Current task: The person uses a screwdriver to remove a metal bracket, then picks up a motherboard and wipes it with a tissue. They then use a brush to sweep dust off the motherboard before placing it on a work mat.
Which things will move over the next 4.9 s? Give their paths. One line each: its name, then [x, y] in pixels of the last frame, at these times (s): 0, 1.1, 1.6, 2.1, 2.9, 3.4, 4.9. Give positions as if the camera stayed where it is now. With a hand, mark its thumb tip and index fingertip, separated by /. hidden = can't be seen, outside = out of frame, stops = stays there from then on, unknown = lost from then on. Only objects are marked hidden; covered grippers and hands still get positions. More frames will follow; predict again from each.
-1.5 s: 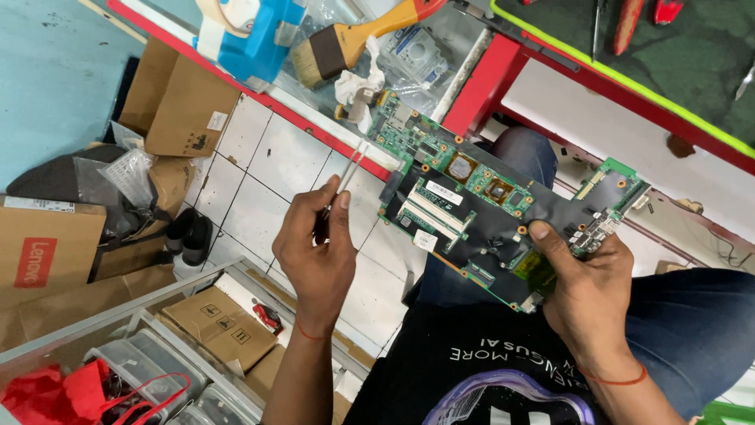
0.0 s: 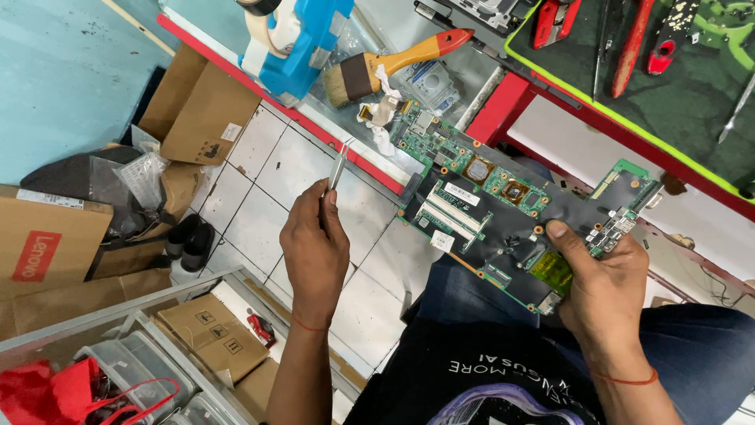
green laptop motherboard: [513, 213] [500, 175] [480, 154] [462, 134] [417, 197] [421, 199] [424, 197]
metal tweezers: [336, 172] [400, 201] [390, 185] [381, 172] [373, 228] stops
white tissue: hidden hidden hidden outside [465, 172] [459, 188] [486, 172]
left hand: [329, 197]/[328, 183] [474, 221]/[458, 224] unknown
right hand: [553, 223]/[565, 217] outside unknown

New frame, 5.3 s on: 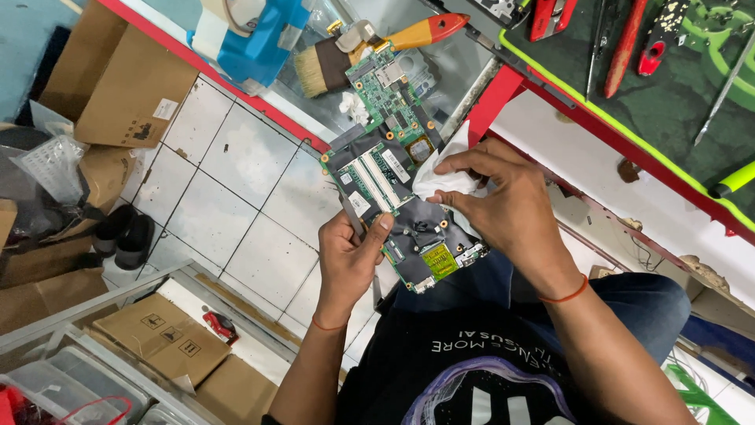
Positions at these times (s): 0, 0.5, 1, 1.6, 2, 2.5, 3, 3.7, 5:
metal tweezers: [354, 221] [350, 216] [348, 212] [352, 211] [351, 212] [350, 207] [348, 206] [349, 207] [330, 214]
white tissue: [446, 175] [446, 168] [499, 149] [452, 188] [449, 173] [486, 160] [442, 172] [457, 177] [603, 234]
right hand: [432, 191]/[438, 166] [433, 180]/[440, 167] [475, 160]/[488, 147] [431, 224]/[439, 190] [439, 191]/[441, 179] [485, 169]/[487, 167] [436, 196]/[433, 191] [451, 189]/[444, 180] [649, 181]/[631, 169]

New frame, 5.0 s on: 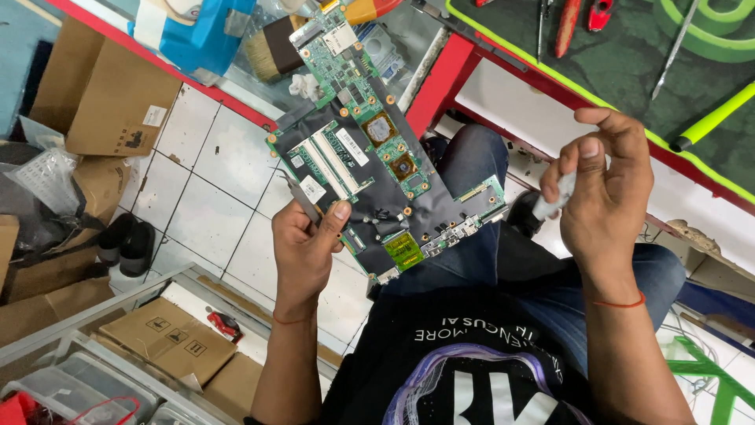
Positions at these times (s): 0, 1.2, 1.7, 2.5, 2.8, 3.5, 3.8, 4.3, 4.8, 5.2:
green laptop motherboard: [363, 168] [546, 250] [637, 230] [702, 216] [649, 224] [569, 121] [508, 134] [498, 151] [467, 144] [468, 121]
metal tweezers: [303, 201] [437, 238] [430, 110] [361, 84] stops
white tissue: [557, 195] hidden hidden [656, 322] [663, 325] hidden hidden hidden hidden hidden
brush with yellow and red handle: [319, 29] [319, 29] [319, 29] [342, 3] outside [285, 352] [259, 331] [202, 265] [157, 332] [274, 395]
left hand: [346, 206]/[333, 227] [500, 282]/[474, 284] [432, 151]/[431, 141] [314, 24]/outside [300, 5]/outside [325, 332]/[308, 297] [316, 317]/[300, 304] [252, 253]/[259, 247] [140, 312]/[144, 281] [310, 361]/[299, 335]
right hand: [593, 136]/[581, 127] [610, 358]/[538, 300] [595, 309]/[570, 272] [663, 288]/[650, 252] [658, 285]/[621, 244] [486, 192]/[494, 200] [427, 214]/[424, 197] [413, 236]/[425, 249] [475, 191]/[453, 214] [497, 157]/[479, 154]

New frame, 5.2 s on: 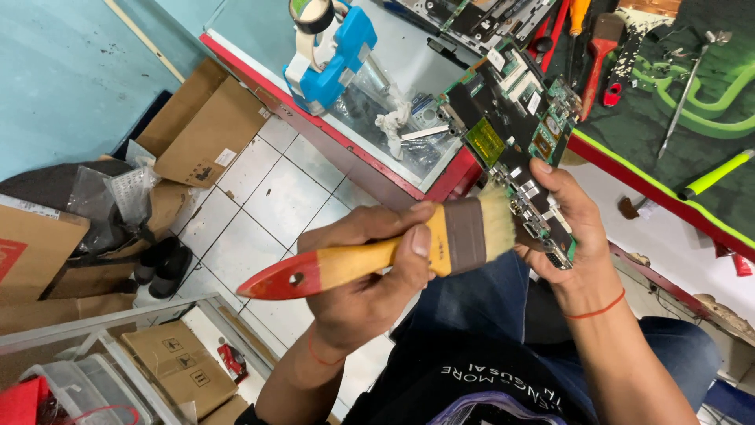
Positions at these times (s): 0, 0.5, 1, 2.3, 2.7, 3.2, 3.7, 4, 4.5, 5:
green laptop motherboard: [513, 142] [504, 147] [500, 144] [524, 132] [521, 127] [521, 122] [548, 99] [567, 94] [552, 141] [579, 158]
brush with yellow and red handle: [383, 254] [341, 225] [342, 228] [431, 304] [510, 340] [504, 327] [504, 314] [487, 311] [336, 270] [515, 327]
left hand: [413, 230]/[409, 212] [378, 205]/[377, 206] [362, 201]/[370, 200] [428, 267]/[407, 238] [484, 272]/[466, 242] [477, 285]/[466, 262] [466, 281]/[453, 253] [453, 286]/[440, 265] [353, 235]/[341, 231] [444, 253]/[480, 228]
right hand: [534, 169]/[520, 167] [519, 175]/[509, 167] [516, 177]/[507, 161] [555, 140]/[544, 144] [539, 151]/[530, 159] [537, 146]/[524, 148] [539, 142]/[541, 140] [532, 152]/[542, 169] [503, 218]/[500, 218] [521, 241]/[505, 208]

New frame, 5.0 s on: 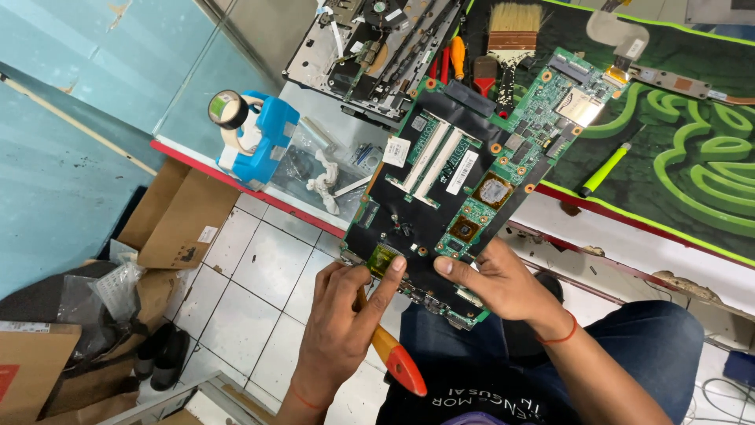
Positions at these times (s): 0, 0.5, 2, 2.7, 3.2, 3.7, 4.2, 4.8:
green laptop motherboard: [466, 183] [453, 166] [596, 202] [692, 284] [737, 317] [672, 311] outside [754, 208]
white tissue: hidden [489, 294] [570, 311] hidden hidden hidden outside outside
brush with yellow and red handle: [389, 351] [319, 309] [409, 267] [313, 153] [310, 129] stops
left hand: [372, 292]/[396, 262] [357, 263]/[356, 244] [450, 240]/[447, 209] [337, 173]/[321, 172] [299, 146]/[296, 134] [601, 319]/[599, 310] [749, 250]/outside [640, 159]/[623, 138]
right hand: [441, 264]/[426, 237] [472, 317]/[440, 225] [541, 274]/[555, 279] [664, 360]/[656, 322] [668, 370]/[683, 346] [608, 352]/[614, 360] outside outside

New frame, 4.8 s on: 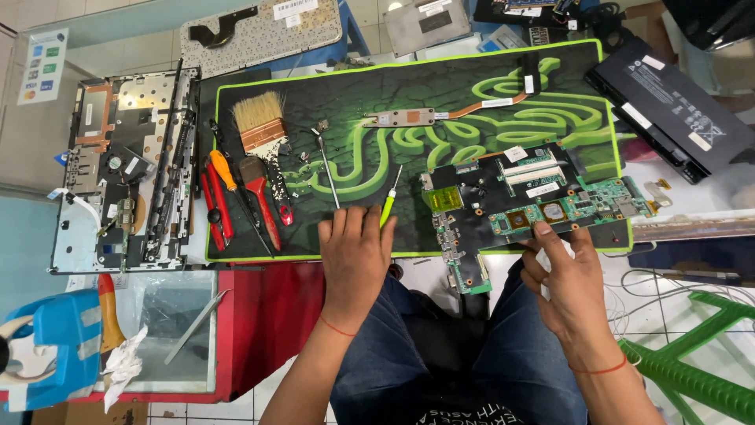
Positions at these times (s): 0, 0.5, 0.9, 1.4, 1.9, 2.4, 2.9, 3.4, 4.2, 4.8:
green laptop motherboard: [519, 201] [457, 197] stops
white tissue: [545, 287] [499, 279] [578, 203] [580, 141] hidden hidden hidden hidden [594, 168] [594, 168]
metal heatsink bracket with copper pipe: [454, 113] [454, 113] [454, 113] [454, 113] [451, 111] [461, 112] [466, 106] [466, 109] [525, 134] [527, 239]
left hand: [397, 219]/[376, 205] [349, 201]/[338, 201] [360, 217]/[352, 212] [364, 207]/[355, 225] [365, 204]/[357, 220] [368, 206]/[357, 219] [366, 201]/[356, 215] [362, 233]/[340, 225] unknown
right hand: [539, 224]/[545, 224] [470, 246]/[454, 263] [582, 206]/[555, 191] [571, 146]/[565, 116] [490, 117]/[487, 90] [502, 102]/[509, 103] [507, 104]/[505, 93] [503, 104]/[509, 100] [612, 124]/[605, 127] [596, 236]/[570, 240]

